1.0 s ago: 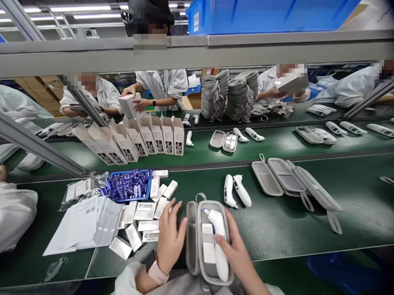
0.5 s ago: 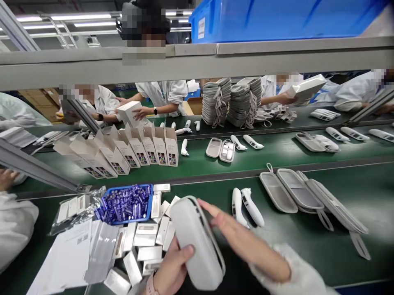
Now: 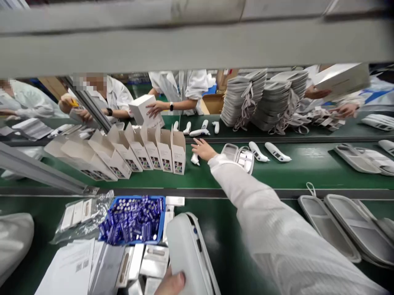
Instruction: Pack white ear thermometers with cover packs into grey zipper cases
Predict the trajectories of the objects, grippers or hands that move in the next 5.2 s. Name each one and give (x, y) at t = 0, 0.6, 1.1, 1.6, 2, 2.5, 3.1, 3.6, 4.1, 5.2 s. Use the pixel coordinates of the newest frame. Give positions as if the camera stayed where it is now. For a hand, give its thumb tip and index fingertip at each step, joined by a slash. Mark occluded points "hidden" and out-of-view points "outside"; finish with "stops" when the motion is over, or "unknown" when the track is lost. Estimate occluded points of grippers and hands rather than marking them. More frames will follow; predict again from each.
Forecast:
grey zipper case: outside (207, 281) outside outside outside outside outside outside (236, 169) (196, 166)
white ear thermometer: (195, 158) (249, 248) (262, 261) stops
white ear thermometer: (277, 152) (277, 152) (277, 152) (277, 152) (277, 152) (277, 152) (277, 152) (277, 152) (277, 152) (185, 150)
right hand: (199, 154)/(193, 155) (251, 256)/(260, 257) outside outside outside outside outside outside (238, 164)/(241, 163) (173, 157)/(181, 157)

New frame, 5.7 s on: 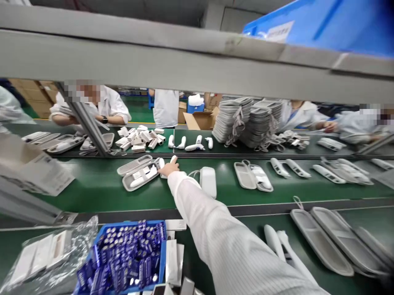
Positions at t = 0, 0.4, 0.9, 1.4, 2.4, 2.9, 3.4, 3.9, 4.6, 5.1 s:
grey zipper case: (320, 242) (320, 242) (320, 242) (320, 242) (320, 242) (318, 231) (357, 235) outside outside outside
white ear thermometer: (162, 167) (192, 223) outside stops
white ear thermometer: (173, 161) (210, 213) outside hidden hidden hidden outside outside outside outside
right hand: (156, 167)/(168, 167) (192, 246)/(198, 235) outside/(266, 294) outside unknown

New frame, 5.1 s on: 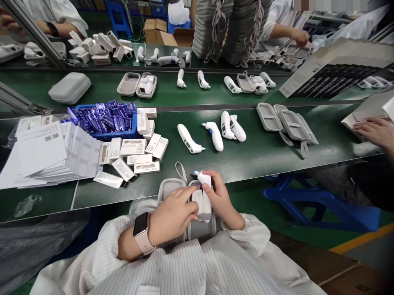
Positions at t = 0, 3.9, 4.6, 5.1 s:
grey zipper case: (186, 209) (108, 97) stops
grey zipper case: (276, 118) (276, 118) (299, 103) (212, 172)
white ear thermometer: (205, 184) (121, 95) stops
white ear thermometer: (181, 79) (192, 103) (191, 104) (186, 115)
white ear thermometer: (203, 79) (207, 101) (207, 101) (201, 105)
small white cover pack box: (201, 204) (114, 97) stops
left hand: (193, 212)/(193, 215) (204, 116)/(196, 113) (207, 110)/(198, 105) (206, 160)/(201, 150)
right hand: (203, 184)/(204, 174) (281, 126)/(275, 128) (336, 95)/(318, 103) (209, 194)/(199, 196)

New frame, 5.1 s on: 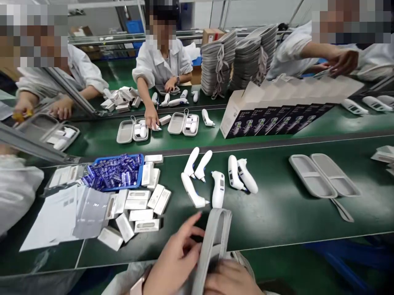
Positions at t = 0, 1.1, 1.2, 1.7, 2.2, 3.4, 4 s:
grey zipper case: (212, 246) (191, 229) (190, 229) (185, 224) (185, 224) (185, 224) (193, 233)
white ear thermometer: (191, 161) (191, 161) (191, 161) (191, 161) (190, 163) (225, 243) (267, 272)
small white cover pack box: hidden hidden hidden (165, 190) (167, 194) (209, 242) (260, 264)
left hand: (203, 238)/(201, 213) (171, 229)/(173, 204) (168, 230)/(169, 207) (141, 206)/(142, 190) (163, 193)/(173, 192) (207, 256)/(204, 218) (196, 226)/(198, 234)
right hand: (204, 294)/(192, 293) (207, 183)/(200, 173) (189, 187)/(181, 182) (163, 191)/(161, 182) (192, 155)/(180, 153) (209, 250)/(211, 225) (263, 269)/(259, 247)

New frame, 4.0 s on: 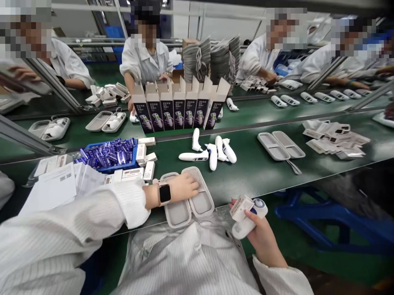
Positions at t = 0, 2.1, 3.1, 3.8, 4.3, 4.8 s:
grey zipper case: (187, 197) (188, 231) (188, 231) (188, 226) (215, 187) (197, 111)
white ear thermometer: (249, 220) (212, 214) (212, 208) (208, 218) (231, 178) (203, 110)
small white cover pack box: (242, 208) (203, 210) (201, 208) (200, 230) (220, 187) hidden
left hand: (189, 190)/(191, 197) (208, 230)/(206, 232) (204, 226)/(204, 229) (207, 241)/(203, 229) unknown
right hand: (244, 208)/(241, 198) (213, 200)/(210, 189) (208, 203)/(202, 192) (210, 219)/(205, 208) (235, 178)/(235, 166) (202, 107)/(207, 105)

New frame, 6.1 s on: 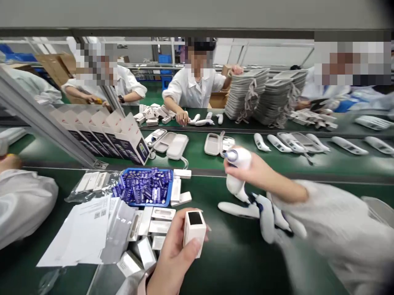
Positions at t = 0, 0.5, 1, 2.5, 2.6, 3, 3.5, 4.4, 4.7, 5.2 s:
grey zipper case: (379, 209) (379, 209) (379, 209) outside outside outside (280, 254) stops
white ear thermometer: (238, 161) outside outside (286, 289) (285, 286) (274, 270) (263, 254) (251, 280) (248, 291) (249, 285)
small white cover pack box: (195, 233) outside outside (272, 274) (271, 270) hidden hidden (235, 257) (234, 251) (231, 258)
left hand: (200, 237)/(198, 213) outside outside outside outside unknown
right hand: (220, 169)/(223, 162) outside outside (280, 277)/(285, 257) (272, 272)/(278, 253) unknown

